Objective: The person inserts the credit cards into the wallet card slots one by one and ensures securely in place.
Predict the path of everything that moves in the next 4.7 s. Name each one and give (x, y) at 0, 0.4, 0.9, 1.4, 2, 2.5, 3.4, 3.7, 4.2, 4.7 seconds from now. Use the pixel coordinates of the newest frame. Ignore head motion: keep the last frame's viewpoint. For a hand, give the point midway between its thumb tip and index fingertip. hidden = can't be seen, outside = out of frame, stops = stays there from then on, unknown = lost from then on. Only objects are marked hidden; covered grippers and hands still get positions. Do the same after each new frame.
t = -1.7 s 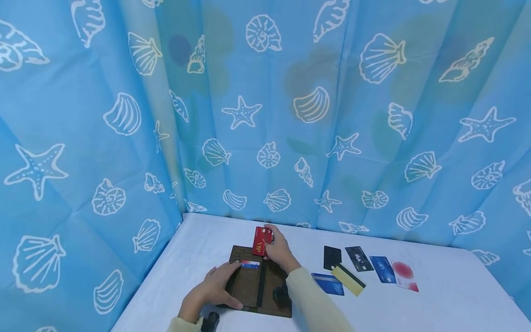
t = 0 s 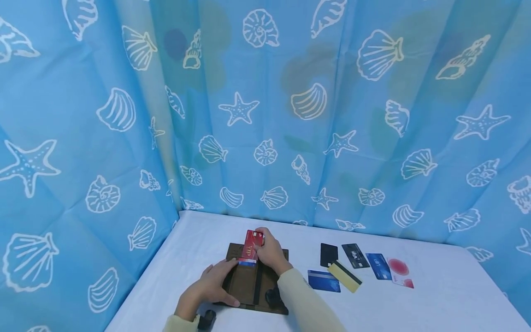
red VIP card: (252, 245) (252, 245) (251, 246) (249, 250) (249, 251) (249, 252) (248, 254) stops
right hand: (258, 235) (258, 235) (259, 237) (256, 244) (257, 247) (256, 247) (255, 248) (255, 250) stops

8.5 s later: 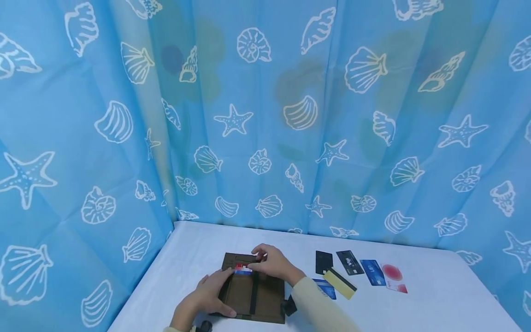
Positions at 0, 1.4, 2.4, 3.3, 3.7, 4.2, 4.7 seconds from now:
blue card with a stripe: (325, 289) (325, 289) (325, 289) (320, 288) (319, 287) (318, 287) (312, 287)
right hand: (256, 256) (305, 267) (310, 276) (313, 277) (313, 282) (312, 281) (308, 279)

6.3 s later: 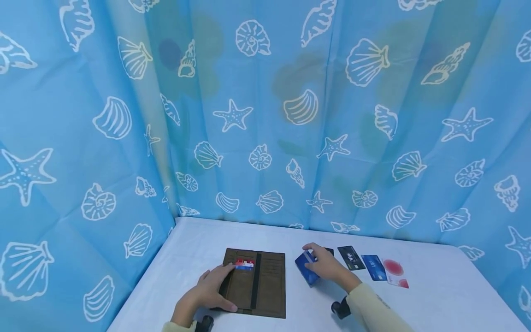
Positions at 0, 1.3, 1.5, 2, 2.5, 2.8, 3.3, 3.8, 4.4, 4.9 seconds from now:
blue card with a stripe: (309, 267) (298, 246) (293, 245) (285, 243) (275, 243) (266, 244) (254, 245) (250, 247) stops
right hand: (306, 252) (300, 232) (295, 231) (288, 229) (282, 230) (272, 230) (261, 232) (258, 235) stops

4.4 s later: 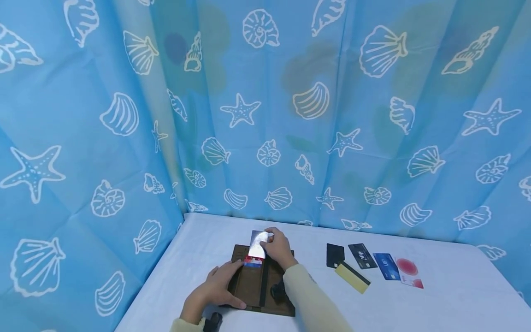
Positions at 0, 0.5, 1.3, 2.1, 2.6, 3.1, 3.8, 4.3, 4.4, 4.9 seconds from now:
blue card with a stripe: (258, 244) (257, 244) (256, 247) (255, 250) (255, 251) stops
right hand: (267, 233) (266, 234) (263, 239) (263, 245) (263, 246) (264, 247) (263, 249) (263, 250) (263, 249) (260, 253)

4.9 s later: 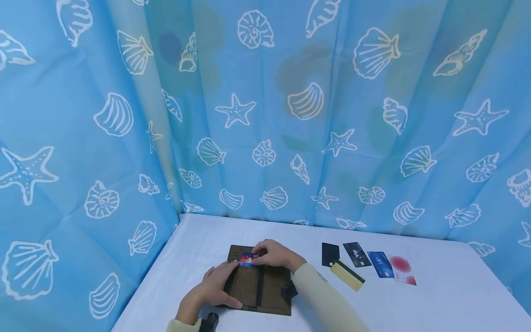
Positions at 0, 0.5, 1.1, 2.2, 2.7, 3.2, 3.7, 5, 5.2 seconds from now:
gold card with black stripe: (348, 276) (348, 276) (348, 276) (348, 276) (347, 275) (346, 275) (345, 275) (324, 265) (318, 263)
right hand: (256, 253) (283, 251) (320, 254) (345, 258) (343, 258) (337, 261) (336, 266) (320, 249) (316, 246)

